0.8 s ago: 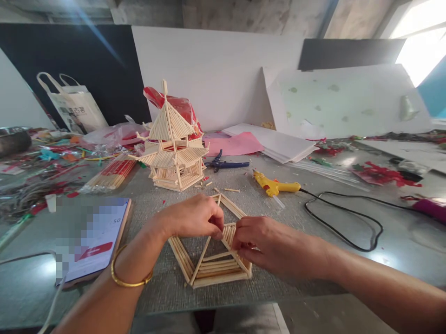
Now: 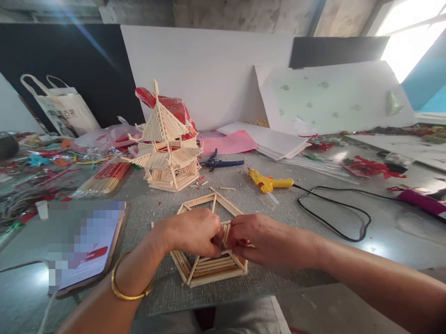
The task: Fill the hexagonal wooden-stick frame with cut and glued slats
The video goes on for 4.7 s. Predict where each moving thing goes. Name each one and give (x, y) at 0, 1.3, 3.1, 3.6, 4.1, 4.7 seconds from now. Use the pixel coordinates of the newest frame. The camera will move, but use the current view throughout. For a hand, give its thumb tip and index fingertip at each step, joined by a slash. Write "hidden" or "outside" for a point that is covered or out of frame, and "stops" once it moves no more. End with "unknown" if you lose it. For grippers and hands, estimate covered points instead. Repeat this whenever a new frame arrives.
blue-handled cutter: (219, 162) (219, 162) (219, 162) (213, 151) (289, 113) (317, 199)
thin wooden slat: hidden hidden (222, 180) (216, 175) (208, 164) (208, 165)
left hand: (214, 251)/(214, 258) (228, 234)/(228, 241) (207, 187)/(207, 191) (203, 180)/(203, 184) (196, 173)/(196, 177) (197, 175)/(197, 178)
right hand: (242, 247)/(237, 257) (245, 229)/(241, 235) (225, 164)/(215, 156) (223, 158)/(218, 154) (276, 128)/(281, 136) (298, 208)/(294, 204)

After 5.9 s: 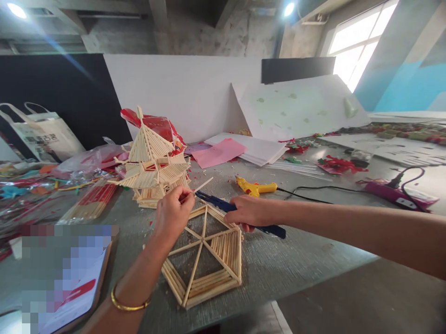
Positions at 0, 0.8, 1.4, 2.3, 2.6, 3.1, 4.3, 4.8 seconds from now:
blue-handled cutter: (229, 207) (224, 203) (216, 192) (204, 180) stops
thin wooden slat: (201, 186) (199, 191) (191, 192) (202, 230) (206, 242) (215, 265) (216, 267) hidden
left hand: (193, 195)/(193, 198) (192, 197)/(191, 190) (191, 195)/(189, 200) (203, 221)/(202, 224) (215, 248)/(213, 252) (208, 269)/(209, 272) (213, 275)/(210, 275) (210, 274)/(210, 277)
right hand: (229, 221)/(238, 224) (226, 217)/(235, 220) (214, 205)/(227, 202) (194, 189)/(206, 181) stops

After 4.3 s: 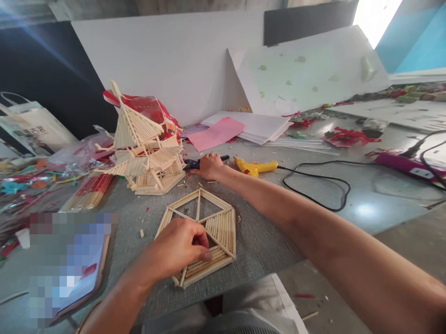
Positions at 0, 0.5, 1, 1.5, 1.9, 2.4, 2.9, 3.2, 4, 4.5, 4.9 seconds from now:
blue-handled cutter: (199, 164) (200, 164) (200, 163) (199, 164) (200, 164) (199, 165) (204, 153) (231, 150) (216, 189) (212, 191) (210, 189)
thin wooden slat: (213, 248) hidden hidden hidden hidden hidden hidden (185, 199) (166, 185) stops
left hand: (209, 255)/(206, 255) (206, 254)/(206, 257) (204, 254)/(207, 255) (205, 253)/(207, 255) (203, 252)/(207, 256) (204, 252)/(207, 254) (205, 245)/(206, 247) (190, 201)/(189, 206) (170, 189)/(163, 185) (173, 190)/(166, 185) (174, 188)/(168, 184)
right hand: (190, 172)/(204, 162) (190, 172)/(204, 162) (190, 172)/(204, 162) (191, 172)/(204, 162) (191, 173)/(203, 164) (192, 172)/(202, 167) (200, 157)/(216, 154) (214, 145)/(221, 157) (222, 201)/(221, 194) (220, 201)/(220, 198) (218, 200)/(220, 197)

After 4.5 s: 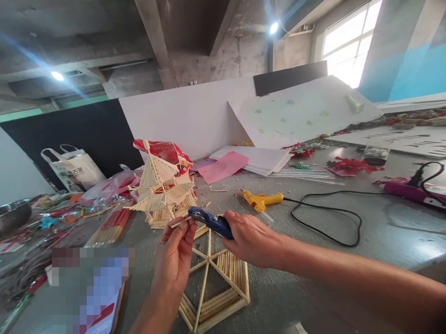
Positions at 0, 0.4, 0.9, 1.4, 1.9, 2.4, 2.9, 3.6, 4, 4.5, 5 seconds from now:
blue-handled cutter: (220, 225) (218, 224) (218, 225) (219, 224) (219, 214) (211, 224) (211, 223) (211, 221) (210, 221) (209, 219) (206, 218)
thin wooden slat: (180, 222) (180, 222) (180, 222) (181, 223) (174, 219) (172, 222) (172, 222) (172, 220) (171, 220) stops
left hand: (187, 225)/(181, 220) (187, 223)/(183, 219) (188, 223)/(183, 220) (189, 223)/(184, 221) (180, 221)/(176, 218) (181, 222)/(177, 219) (180, 222)/(176, 219) (178, 221)/(174, 219) stops
right hand: (227, 235)/(228, 232) (226, 235)/(227, 232) (226, 235)/(227, 232) (225, 234)/(228, 230) (222, 224)/(227, 224) (216, 234)/(220, 228) (217, 233)/(221, 227) (218, 231)/(222, 225) (217, 230)/(220, 224) (215, 230)/(219, 224) (214, 229)/(217, 223)

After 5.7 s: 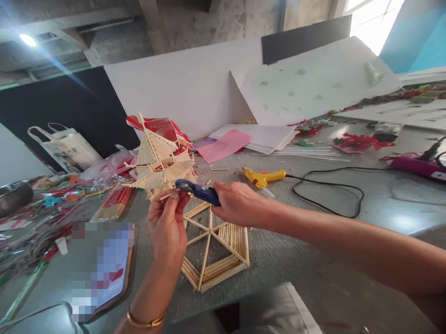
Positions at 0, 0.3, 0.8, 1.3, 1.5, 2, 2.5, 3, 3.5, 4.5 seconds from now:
blue-handled cutter: (208, 194) (210, 193) (207, 194) (228, 198) (233, 197) (232, 198) (229, 195) (230, 190) (224, 197) (215, 195)
thin wooden slat: (168, 195) (171, 193) (168, 196) (188, 196) (193, 192) (195, 194) (192, 192) (192, 190) (192, 189) hidden
left hand: (177, 195)/(173, 194) (178, 193)/(174, 192) (179, 194)/(173, 193) (191, 199)/(192, 200) (195, 197)/(196, 201) (196, 199)/(196, 201) (193, 197)/(194, 200) (193, 192)/(194, 194) (194, 194)/(195, 198) (189, 193)/(191, 197)
right hand: (215, 205)/(217, 200) (215, 204)/(218, 201) (212, 201)/(217, 202) (226, 211)/(239, 217) (228, 211)/(242, 216) (230, 214)/(242, 217) (228, 210)/(240, 212) (227, 203)/(240, 207) (219, 211)/(230, 213) (211, 208)/(221, 213)

